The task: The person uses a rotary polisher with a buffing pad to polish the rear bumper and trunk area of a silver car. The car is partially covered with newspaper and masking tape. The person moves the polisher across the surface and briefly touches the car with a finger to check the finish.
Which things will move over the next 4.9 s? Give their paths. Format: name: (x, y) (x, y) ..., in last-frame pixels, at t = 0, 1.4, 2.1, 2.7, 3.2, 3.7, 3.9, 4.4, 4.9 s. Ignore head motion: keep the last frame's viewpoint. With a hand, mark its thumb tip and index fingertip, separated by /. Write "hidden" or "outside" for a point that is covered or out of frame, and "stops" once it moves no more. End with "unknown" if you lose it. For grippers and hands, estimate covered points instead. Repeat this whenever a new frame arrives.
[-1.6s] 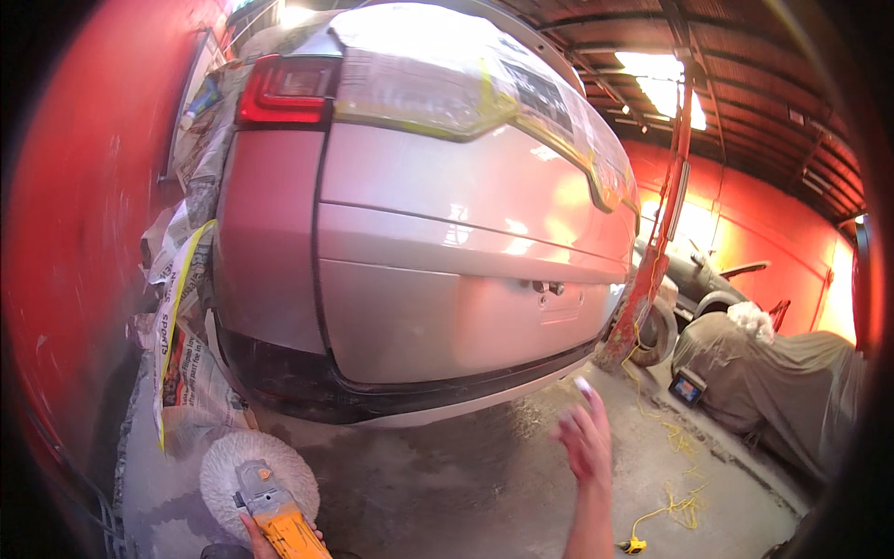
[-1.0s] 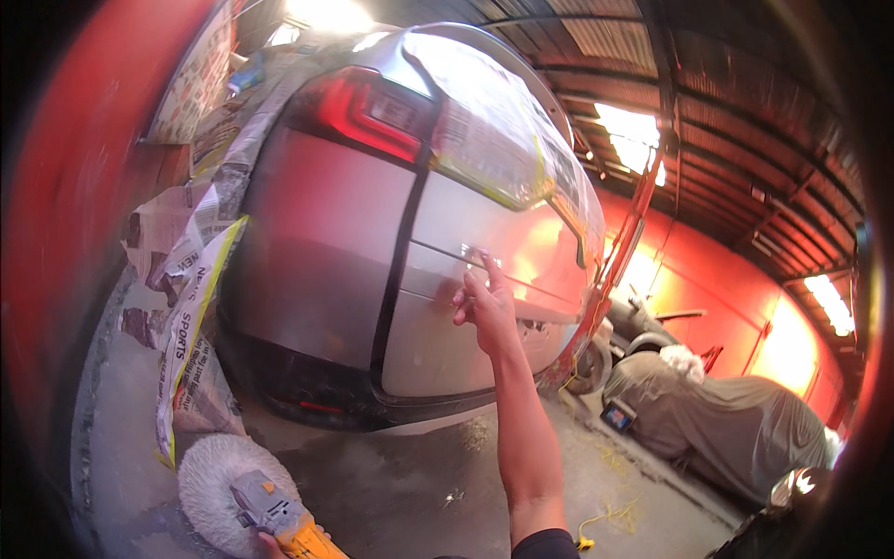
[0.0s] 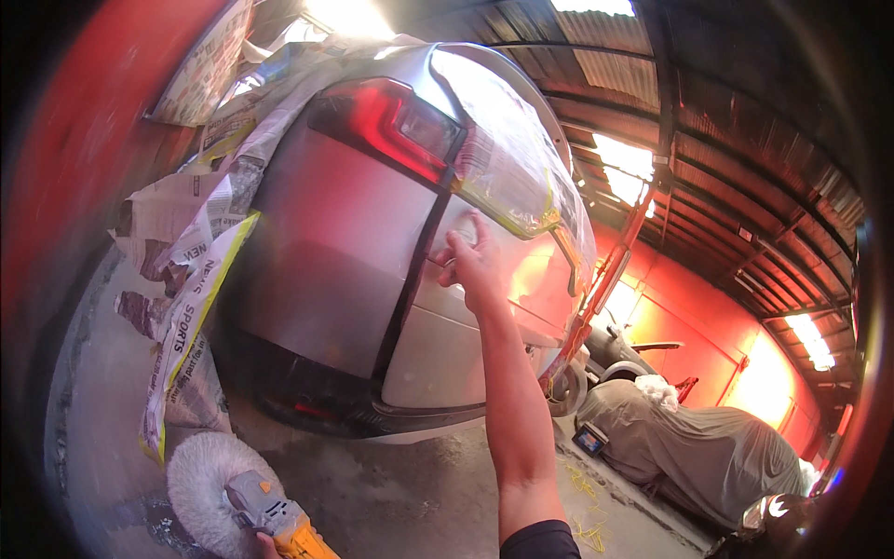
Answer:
orange and grey rotary polisher with wool pad: (267, 509) (238, 493) (203, 478) (167, 524) (153, 532) (165, 529) (182, 517) (200, 542) (232, 524)
left hand: (254, 530)/(299, 520) (240, 539)/(256, 513) (245, 487)/(282, 473) (251, 489)/(286, 475) (249, 484)/(284, 473) (249, 482)/(283, 474) (247, 478)/(280, 472) (240, 485)/(278, 478) (220, 466)/(261, 470)
right hand: (452, 238)/(475, 218) (521, 265)/(527, 244) (545, 278)/(554, 262) (538, 270)/(543, 254) (532, 299)/(545, 283) (538, 317)/(544, 306) (533, 316)/(544, 307) (518, 288)/(535, 283) outside

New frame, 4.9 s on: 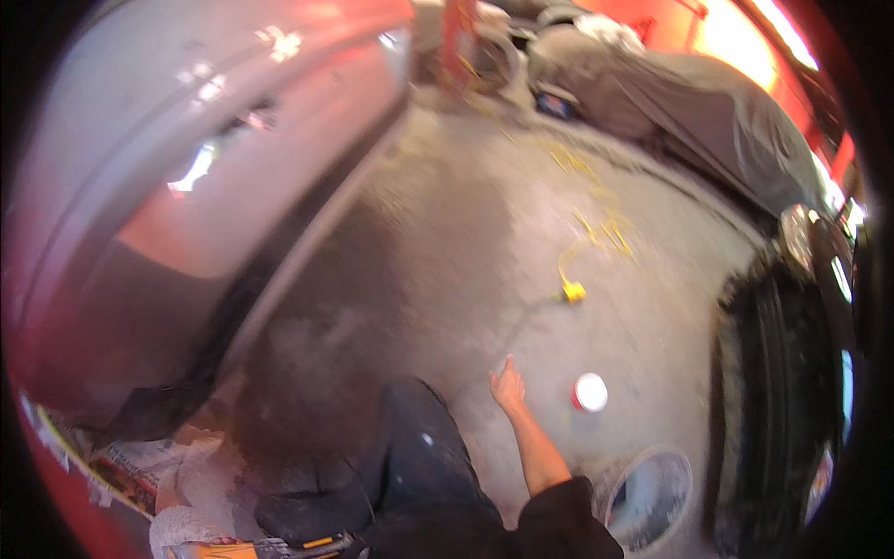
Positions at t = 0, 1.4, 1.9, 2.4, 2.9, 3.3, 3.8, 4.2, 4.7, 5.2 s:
orange and grey rotary polisher with wool pad: (217, 551) (209, 546) outside (215, 540) (222, 512) (256, 491) (277, 517) (172, 504) (114, 500) hidden
left hand: (177, 528)/(199, 489) outside/(223, 530) outside/(219, 541) outside/(238, 514) outside/(256, 492) (287, 558)/(289, 487) outside/(268, 505) unknown
right hand: (491, 373)/(514, 355) (264, 259)/(267, 192) (91, 246)/(101, 173) (61, 260)/(51, 201) (135, 394)/(133, 345) (238, 436)/(237, 412) (351, 555)/(339, 538) outside unknown

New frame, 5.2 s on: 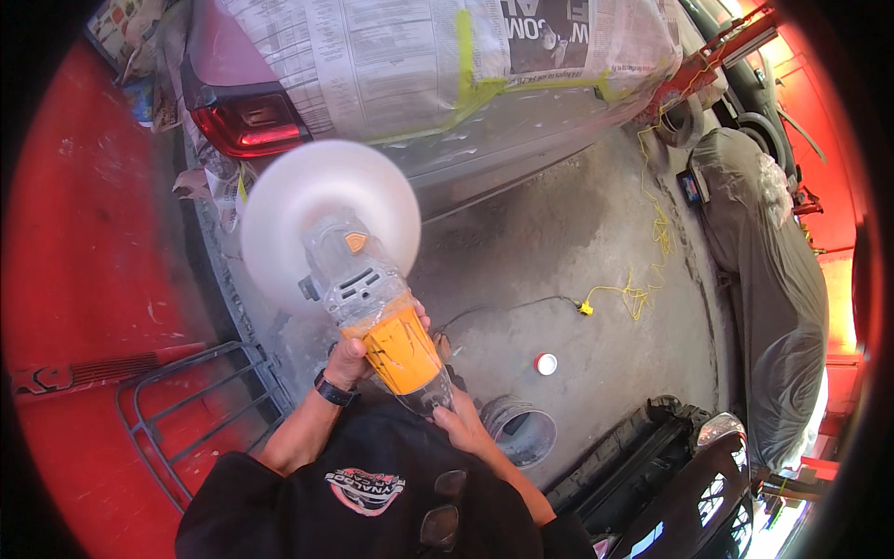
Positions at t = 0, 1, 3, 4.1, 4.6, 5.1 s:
orange and grey rotary polisher with wool pad: (362, 286) (375, 291) (435, 272) (423, 261) (430, 261) (431, 267)
left hand: (353, 348)/(407, 290) (381, 348)/(418, 297) (449, 307)/(452, 273) (433, 300)/(425, 261) (438, 301)/(429, 261) (445, 301)/(440, 268)
right hand: (434, 408)/(423, 379) (443, 405)/(439, 384) (499, 373)/(504, 357) (492, 365)/(492, 354) (498, 362)/(497, 350) (498, 366)/(501, 352)

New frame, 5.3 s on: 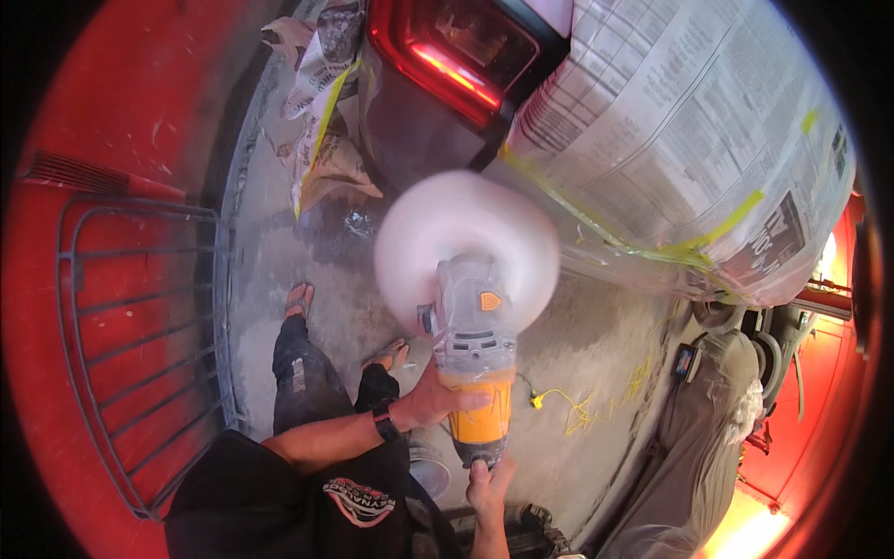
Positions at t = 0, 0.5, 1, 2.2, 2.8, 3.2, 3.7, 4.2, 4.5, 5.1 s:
orange and grey rotary polisher with wool pad: (474, 328) (466, 328) (472, 326) (457, 329) (449, 342) (452, 330) stops
left hand: (485, 398)/(497, 355) (480, 400)/(496, 351) (483, 406)/(496, 359) (476, 395)/(483, 358) (461, 400)/(469, 373) (467, 396)/(478, 356) (468, 395)/(479, 357) (466, 386)/(474, 355) (472, 394)/(482, 363) (472, 392)/(480, 354)
right hand: (475, 460)/(480, 436) (474, 459)/(480, 435) (476, 461)/(478, 436) (452, 455)/(468, 437) (439, 464)/(449, 453) (447, 452)/(466, 431) (452, 452)/(470, 433) (443, 450)/(466, 432) stops

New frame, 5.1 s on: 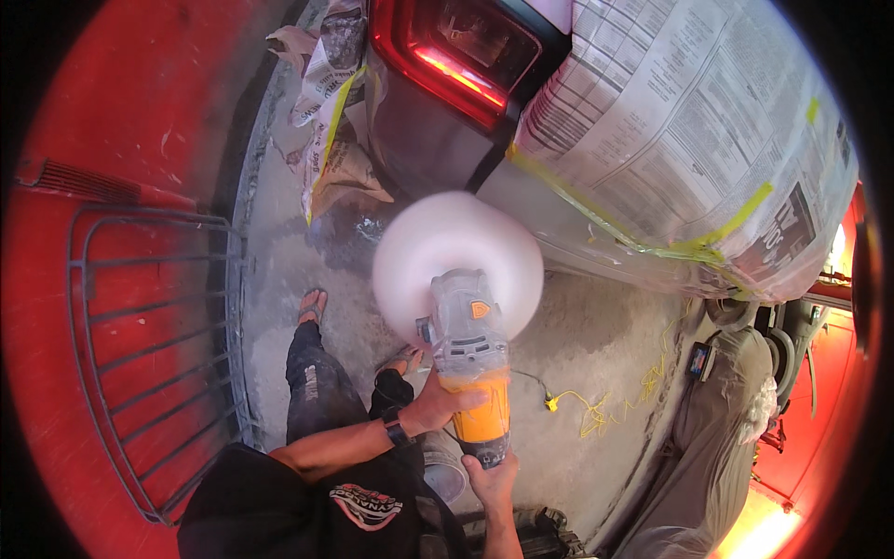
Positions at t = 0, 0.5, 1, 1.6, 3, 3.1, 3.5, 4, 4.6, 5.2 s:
orange and grey rotary polisher with wool pad: (468, 333) (478, 323) (480, 325) (467, 331) (506, 327) (492, 320) (502, 325) (498, 329) (499, 331) (519, 336)
left hand: (485, 395)/(493, 356) (495, 395)/(504, 351) (498, 398)/(506, 350) (487, 390)/(492, 355) (507, 403)/(512, 371) (499, 402)/(506, 366) (522, 407)/(527, 359) (542, 405)/(538, 348) (538, 408)/(548, 354) (542, 407)/(555, 361)
right hand: (458, 454)/(484, 431) (466, 452)/(492, 424) (465, 454)/(493, 429) (459, 450)/(482, 428) (449, 451)/(438, 432) (441, 449)/(431, 430) (488, 447)/(487, 419) (509, 442)/(504, 413) (506, 442)/(507, 415) (517, 445)/(517, 416)

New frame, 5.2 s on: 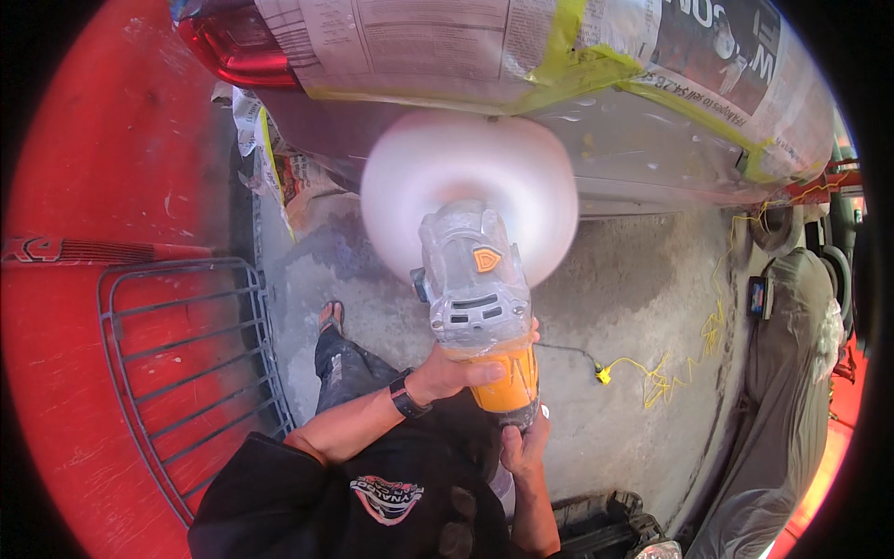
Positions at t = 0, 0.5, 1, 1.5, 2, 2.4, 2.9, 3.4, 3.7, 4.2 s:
orange and grey rotary polisher with wool pad: (474, 291) (445, 288) (403, 283) (446, 289) (441, 292) (476, 296) (419, 298) (451, 293) (405, 283) (473, 283)
left hand: (501, 370)/(520, 311) (484, 367)/(500, 299) (446, 361)/(467, 286) (477, 360)/(487, 309) (474, 362)/(484, 314) (507, 363)/(506, 320) (453, 363)/(460, 324) (489, 365)/(490, 316) (462, 354)/(461, 308) (533, 360)/(528, 304)
right hand: (504, 426)/(511, 391) (498, 417)/(505, 383) (478, 412)/(486, 378) (496, 428)/(494, 403) (491, 429)/(490, 405) (512, 426)/(503, 403) (469, 434)/(468, 411) (489, 430)/(483, 398) (462, 425)/(460, 400) (509, 417)/(508, 384)

